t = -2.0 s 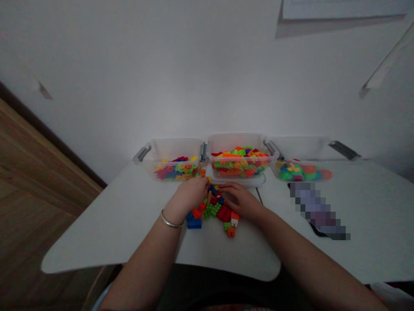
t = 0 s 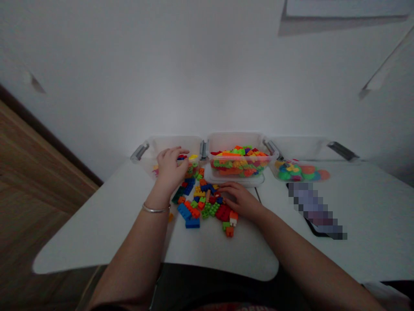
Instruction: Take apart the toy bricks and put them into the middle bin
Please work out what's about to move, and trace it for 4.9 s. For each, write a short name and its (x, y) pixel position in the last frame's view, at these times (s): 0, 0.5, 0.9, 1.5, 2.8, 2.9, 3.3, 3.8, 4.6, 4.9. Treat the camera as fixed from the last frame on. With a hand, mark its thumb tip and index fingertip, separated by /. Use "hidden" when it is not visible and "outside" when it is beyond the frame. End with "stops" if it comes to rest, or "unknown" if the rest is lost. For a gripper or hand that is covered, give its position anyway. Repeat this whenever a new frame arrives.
small yellow brick: hidden hidden (221, 200) (230, 184) hidden hidden hidden hidden hidden hidden
long red brick: (221, 211) (221, 211) (221, 211) (221, 211) (221, 211) (221, 211) (222, 207) (217, 188) (237, 149) (264, 140)
left hand: (186, 159)/(189, 153) (209, 187)/(213, 187) (206, 189)/(211, 189) (209, 192)/(213, 193) (210, 193)/(214, 194) (209, 193)/(214, 193) (213, 195)/(216, 195) (217, 197)/(218, 183) (210, 187)/(212, 187) (212, 190)/(215, 190)
right hand: (224, 199)/(216, 193) (222, 201)/(217, 193) (227, 196)/(220, 193) (231, 188)/(227, 183) (233, 191)/(226, 195) (233, 198)/(227, 203) (232, 199)/(229, 202) (225, 188)/(223, 188) (244, 154)/(244, 149) (268, 144)/(270, 141)

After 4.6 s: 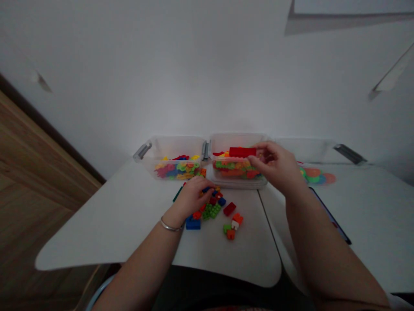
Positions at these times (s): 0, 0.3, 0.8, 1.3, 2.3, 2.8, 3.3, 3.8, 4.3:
long red brick: (243, 152) (270, 143) (261, 154) (261, 154) (261, 154) (261, 154) hidden hidden hidden
short red brick: (230, 209) (230, 209) (230, 209) (230, 209) (224, 191) (267, 140) (258, 150) stops
left hand: (213, 189)/(216, 190) (215, 193)/(218, 193) (215, 194)/(219, 194) (213, 193)/(217, 193) (212, 196)/(214, 197) stops
right hand: (250, 157)/(250, 151) (274, 147)/(277, 144) (269, 151)/(270, 151) (239, 190)/(232, 194) (231, 192)/(225, 190) (267, 147)/(272, 146) (263, 150)/(264, 147) (247, 158)/(242, 151) (226, 199)/(220, 193)

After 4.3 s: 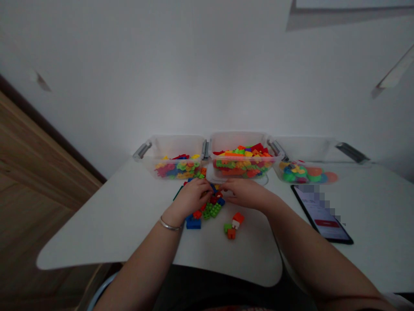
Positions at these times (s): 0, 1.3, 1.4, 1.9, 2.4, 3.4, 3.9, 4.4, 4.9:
small orange brick: hidden (226, 184) (232, 173) (258, 152) hidden hidden hidden hidden hidden
yellow-orange square brick: hidden (219, 188) (219, 188) (219, 188) (219, 188) hidden hidden (230, 171) (256, 152)
right hand: (226, 199)/(219, 192) (227, 185)/(229, 181) (234, 175)/(234, 171) (252, 154)/(253, 148) (241, 164)/(241, 155) (224, 194)/(219, 191) (225, 193)/(226, 192) (233, 174)/(228, 169) (250, 155)/(251, 147)

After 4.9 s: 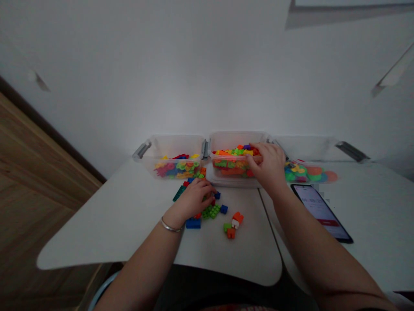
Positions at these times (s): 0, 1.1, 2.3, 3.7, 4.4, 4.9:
small blue brick: (217, 195) (218, 195) (223, 181) hidden hidden hidden
small blue brick: (224, 209) (224, 209) (224, 209) (224, 209) (226, 197) (227, 197)
left hand: (214, 198)/(217, 195) (208, 190)/(211, 187) stops
right hand: (249, 155)/(249, 146) (221, 196)/(220, 194) (221, 185)/(222, 180) (232, 173)/(229, 173) (225, 203)/(224, 199) (228, 202)/(226, 199)

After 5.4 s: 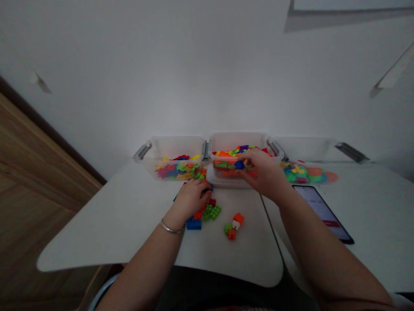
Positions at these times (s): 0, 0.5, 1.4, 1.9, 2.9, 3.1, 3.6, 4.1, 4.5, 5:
small blue brick: (239, 165) (253, 151) hidden hidden hidden hidden hidden hidden hidden hidden
orange square brick: (239, 219) (239, 219) (239, 219) (239, 219) (236, 197) (235, 197) (235, 173) (256, 149) hidden hidden
right hand: (238, 169)/(236, 162) (255, 155)/(257, 157) (245, 162)/(240, 151) (235, 210)/(230, 204) (236, 205)/(229, 194) (238, 198)/(232, 197) (236, 176)/(232, 175) (255, 154)/(258, 150) (249, 158)/(247, 152) (239, 168)/(232, 158)

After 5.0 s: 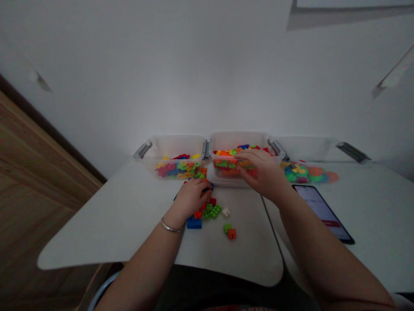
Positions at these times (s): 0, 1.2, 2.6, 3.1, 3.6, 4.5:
small white brick: (226, 212) (234, 182) (264, 149) stops
small lime green brick: (227, 228) (227, 228) (227, 228) (232, 225) (227, 191) (218, 187)
small orange brick: (232, 233) (232, 233) (232, 233) (235, 232) (232, 196) (223, 187)
left hand: (209, 192)/(211, 192) (209, 192)/(211, 192) (209, 191)/(211, 189) (211, 190)/(213, 188) (214, 191)/(219, 185) (217, 190)/(220, 184)
right hand: (239, 167)/(233, 158) (237, 183)/(230, 182) (236, 214)/(229, 207) (235, 231)/(226, 224) (231, 200)/(223, 197) (219, 192)/(221, 186)

